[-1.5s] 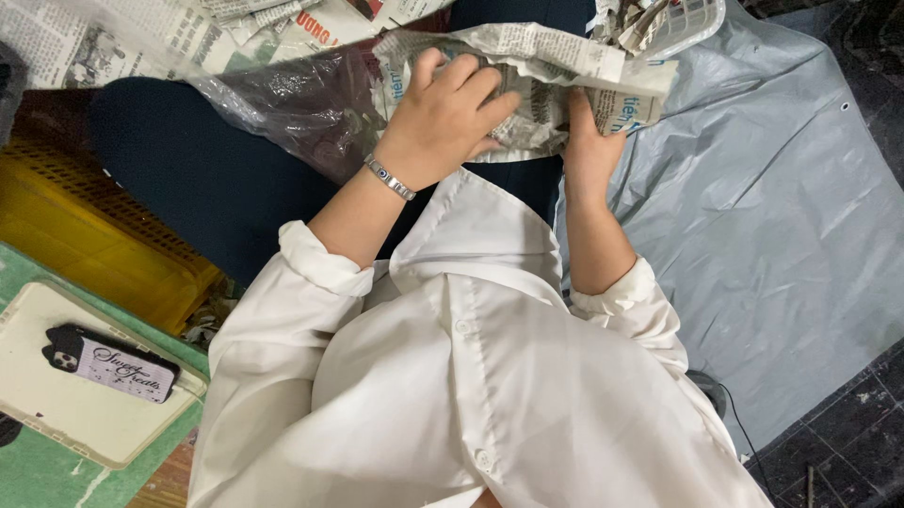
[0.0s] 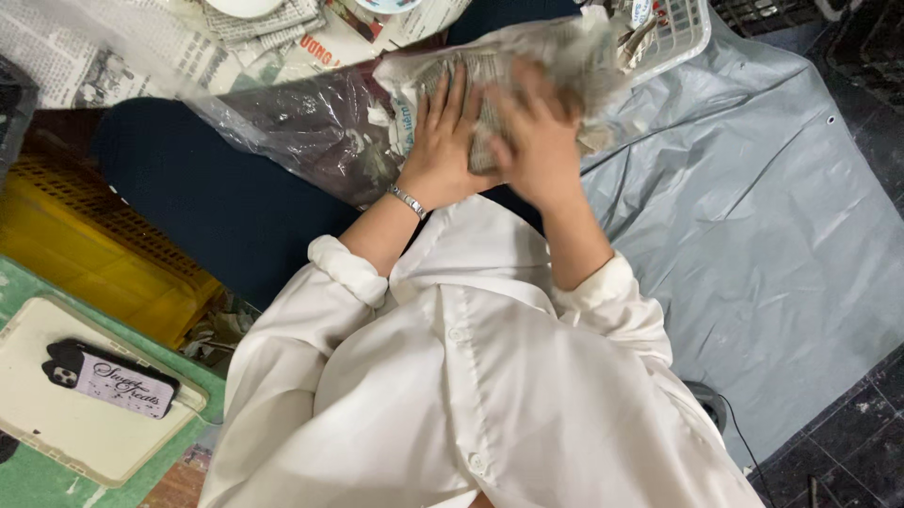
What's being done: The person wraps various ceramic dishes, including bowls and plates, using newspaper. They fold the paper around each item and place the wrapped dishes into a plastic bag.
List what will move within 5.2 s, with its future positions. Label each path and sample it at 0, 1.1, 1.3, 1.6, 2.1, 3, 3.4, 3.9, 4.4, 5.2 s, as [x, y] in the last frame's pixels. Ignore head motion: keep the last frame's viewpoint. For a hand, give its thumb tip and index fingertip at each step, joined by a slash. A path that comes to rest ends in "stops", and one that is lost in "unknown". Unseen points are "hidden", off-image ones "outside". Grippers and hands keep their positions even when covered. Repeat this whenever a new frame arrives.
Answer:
newspaper sheet with blue headline: [501, 96] [514, 117] [519, 107] [545, 125] [508, 142] [485, 166] [485, 165] [491, 150] [495, 153] [485, 147]
left hand: [502, 177]/[475, 85] [465, 129]/[445, 96] [450, 122]/[450, 115] [459, 166]/[461, 141] [452, 227]/[470, 194] [425, 181]/[453, 171] [423, 195]/[474, 188] [452, 185]/[455, 177] [451, 171]/[454, 166] [488, 193]/[499, 168]
right hand: [488, 139]/[489, 85] [508, 112]/[524, 9] [510, 109]/[523, 49] [527, 141]/[535, 95] [542, 164]/[516, 151] [537, 187]/[518, 187] [525, 211]/[512, 196] [542, 192]/[541, 182] [544, 163]/[542, 153] [531, 172]/[550, 167]

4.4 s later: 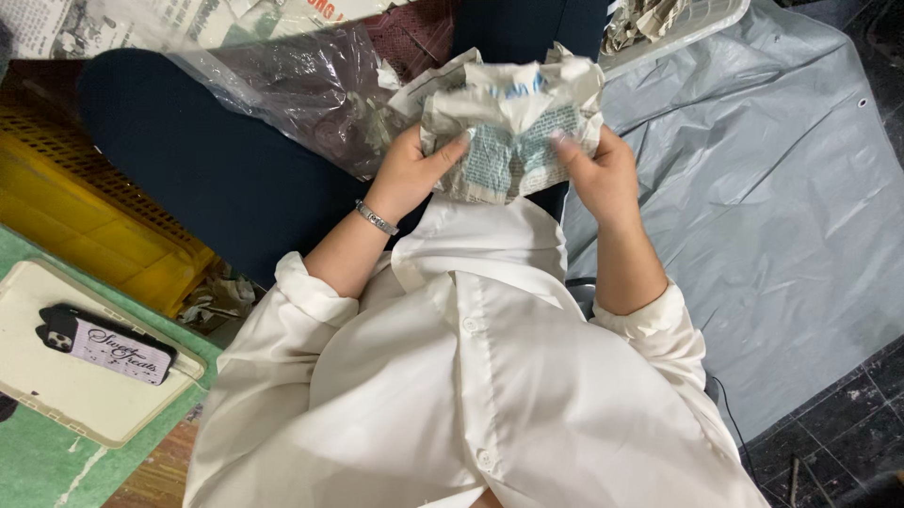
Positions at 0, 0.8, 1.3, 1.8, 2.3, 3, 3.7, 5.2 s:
left hand: [457, 146]/[460, 139] [497, 175]/[511, 150] [530, 175]/[527, 97] [524, 172]/[493, 76] [493, 216]/[507, 138] [490, 206]/[524, 186] [485, 181]/[479, 183] [468, 132]/[431, 110]
right hand: [559, 141]/[557, 129] [543, 149]/[565, 145] [550, 173]/[570, 171] [521, 133]/[527, 84] [519, 169]/[541, 115] [605, 147]/[550, 135] [564, 222]/[543, 164] [555, 125]/[584, 117]

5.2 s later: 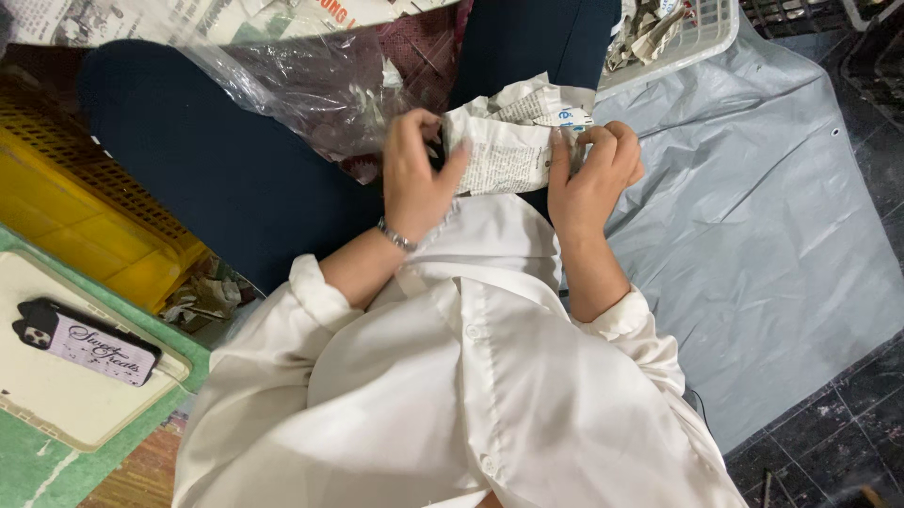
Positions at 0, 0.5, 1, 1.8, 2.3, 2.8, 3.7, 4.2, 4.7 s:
newspaper sheet with blue headline: [511, 138] [519, 130] [525, 124] [522, 144] [530, 179] [518, 162] [484, 143] outside outside
left hand: [471, 141]/[435, 118] [531, 206]/[533, 129] [515, 172]/[522, 116] [470, 176]/[461, 161] [458, 202]/[407, 121] [470, 187]/[511, 183] [482, 182]/[413, 63] outside outside
right hand: [555, 137]/[584, 131] [557, 134]/[594, 121] [530, 168]/[535, 120] [502, 206]/[524, 170] [556, 169]/[569, 161] [536, 200]/[523, 186] [526, 152]/[556, 136] [328, 36]/outside outside

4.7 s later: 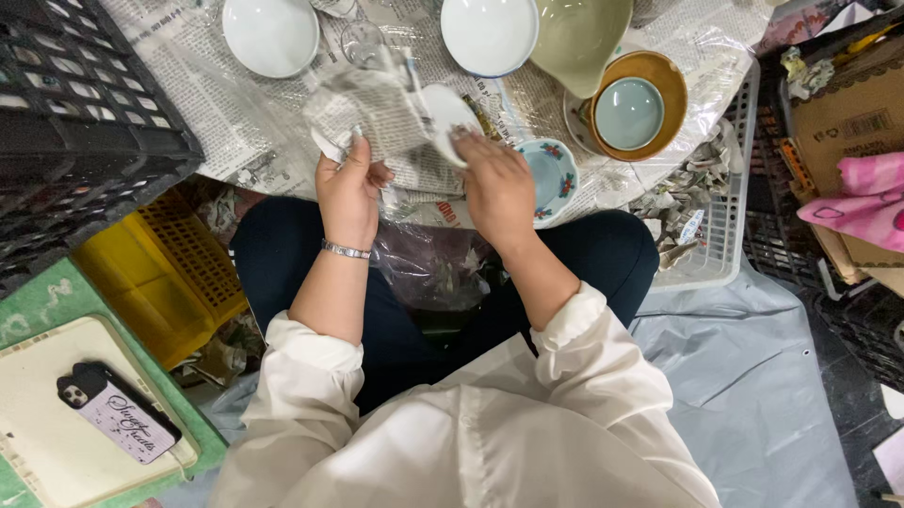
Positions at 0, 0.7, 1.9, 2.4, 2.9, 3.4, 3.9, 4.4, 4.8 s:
newspaper sheet with blue headline: [364, 116] [382, 119] [384, 138] stops
small white plate: [452, 124] [435, 123] [431, 132] stops
crumpled newspaper with green print: hidden hidden hidden hidden hidden [488, 262] [459, 239] [459, 250] [467, 217]
left hand: [359, 134]/[363, 135] [373, 136]/[345, 107] [473, 264]/[472, 235] [477, 273]/[470, 242] [477, 280]/[467, 254] [457, 237]/[479, 175] [424, 206]/[419, 147] [421, 218]/[432, 157] [397, 212]/[390, 147]
right hand: [463, 168]/[459, 139] [442, 185]/[441, 139] outside unknown

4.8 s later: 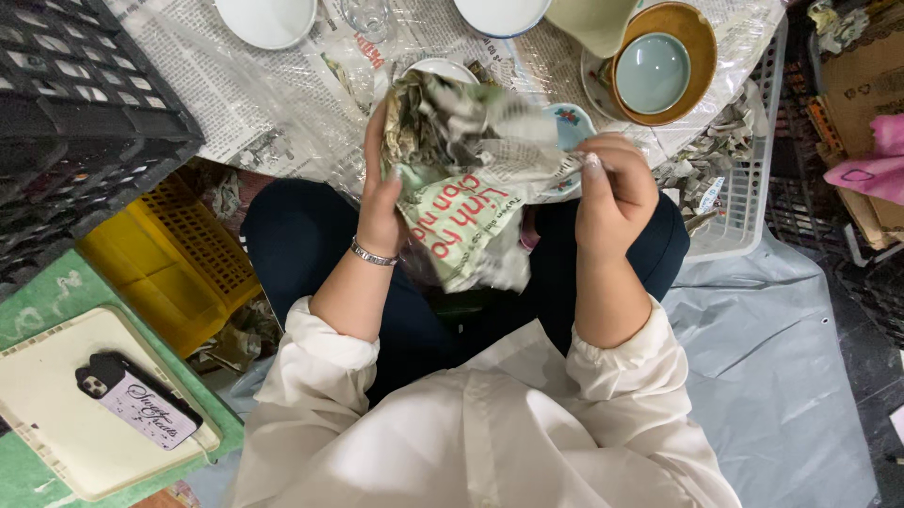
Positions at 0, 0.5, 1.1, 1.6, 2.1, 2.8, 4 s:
crumpled newspaper with green print: [466, 176] [436, 172] [437, 188] [459, 203] [429, 179] [425, 177] [377, 169]
black ceramic bowl: hidden hidden hidden hidden hidden [481, 182] [455, 211]
left hand: [393, 172]/[385, 106] [403, 140]/[434, 112] [423, 165]/[449, 135] [451, 138]/[477, 109] [409, 158]/[434, 126] [396, 161]/[419, 129] [400, 171]/[419, 139]
right hand: [586, 163]/[583, 164] [505, 264]/[479, 261] [482, 172]/[509, 123] [500, 176]/[511, 167] [476, 190]/[496, 130] [500, 191]/[520, 169] [478, 208]/[486, 203]

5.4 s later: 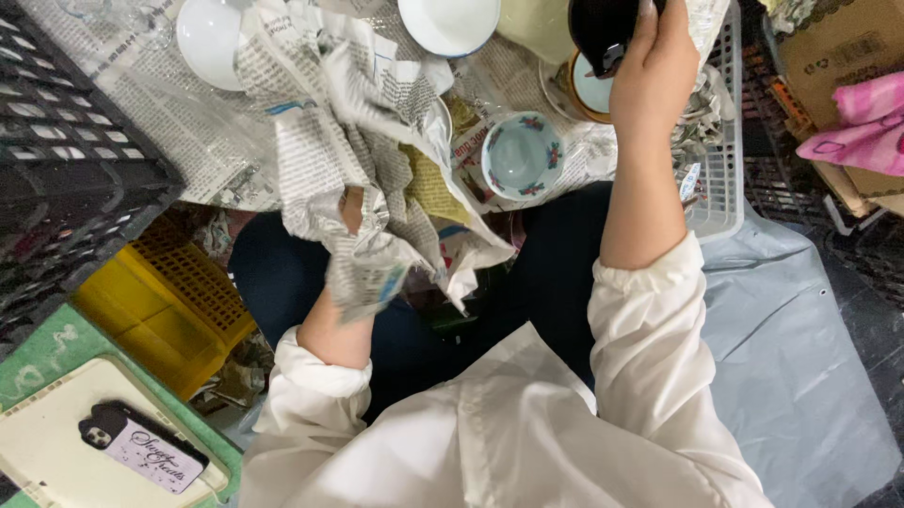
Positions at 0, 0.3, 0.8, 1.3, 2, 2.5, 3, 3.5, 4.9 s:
crumpled newspaper with green print: [370, 155] [375, 161] [388, 160] [392, 168] [606, 273] [623, 295] [548, 330] [584, 307] [528, 286]
black ceramic bowl: [607, 25] [568, 3] outside outside hidden hidden hidden hidden hidden
left hand: [402, 180]/[419, 153] [405, 180]/[423, 154] [413, 185]/[432, 163] [412, 193]/[429, 170] [550, 266]/[550, 230] [601, 290]/[609, 266] [547, 275]/[569, 257] [559, 294]/[560, 262] [432, 282]/[439, 262]
right hand: [648, 12]/outside outside outside outside [568, 398]/[701, 360] [815, 445]/[819, 429] [650, 335]/[634, 300] [620, 439]/[575, 399] [614, 281]/[605, 270]

